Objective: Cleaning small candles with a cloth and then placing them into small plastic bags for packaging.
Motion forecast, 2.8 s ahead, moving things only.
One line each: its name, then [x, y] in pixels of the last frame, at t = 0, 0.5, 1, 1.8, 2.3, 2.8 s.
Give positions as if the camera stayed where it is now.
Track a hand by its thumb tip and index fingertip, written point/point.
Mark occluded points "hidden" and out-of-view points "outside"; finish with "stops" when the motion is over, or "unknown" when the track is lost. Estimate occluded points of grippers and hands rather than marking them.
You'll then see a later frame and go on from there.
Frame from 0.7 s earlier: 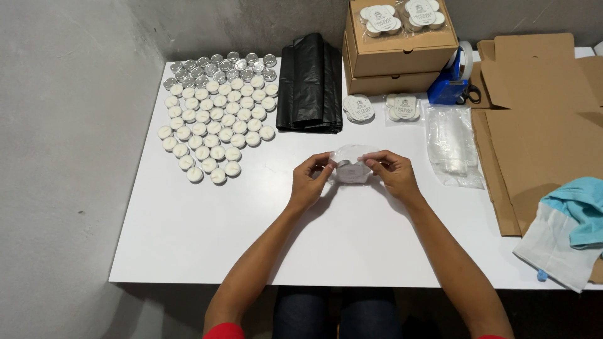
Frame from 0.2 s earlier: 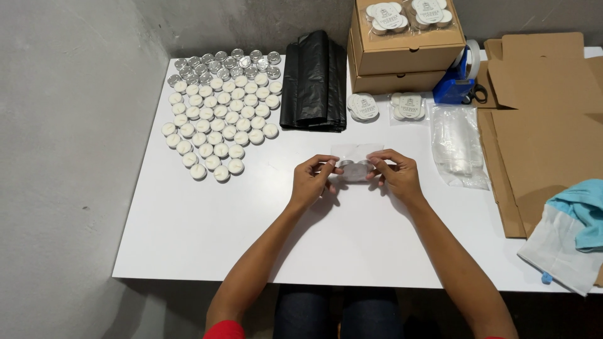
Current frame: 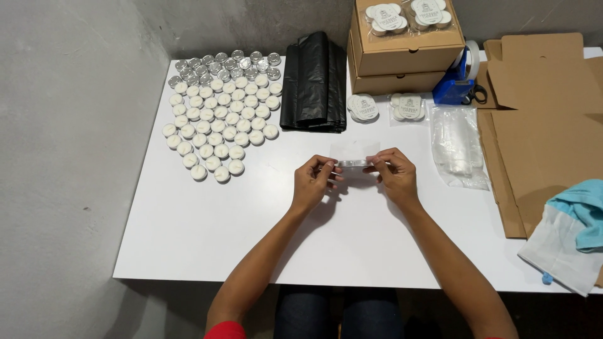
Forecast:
left hand: [332, 163]/[338, 164] [333, 167]/[339, 165] [333, 165]/[337, 164] [336, 171]/[338, 178] [332, 171]/[336, 176] [343, 184]/[347, 165]
right hand: [373, 156]/[369, 164] [376, 157]/[373, 159] [375, 158]/[374, 165] [372, 160]/[366, 157] [360, 179]/[365, 170] [363, 181]/[362, 169]

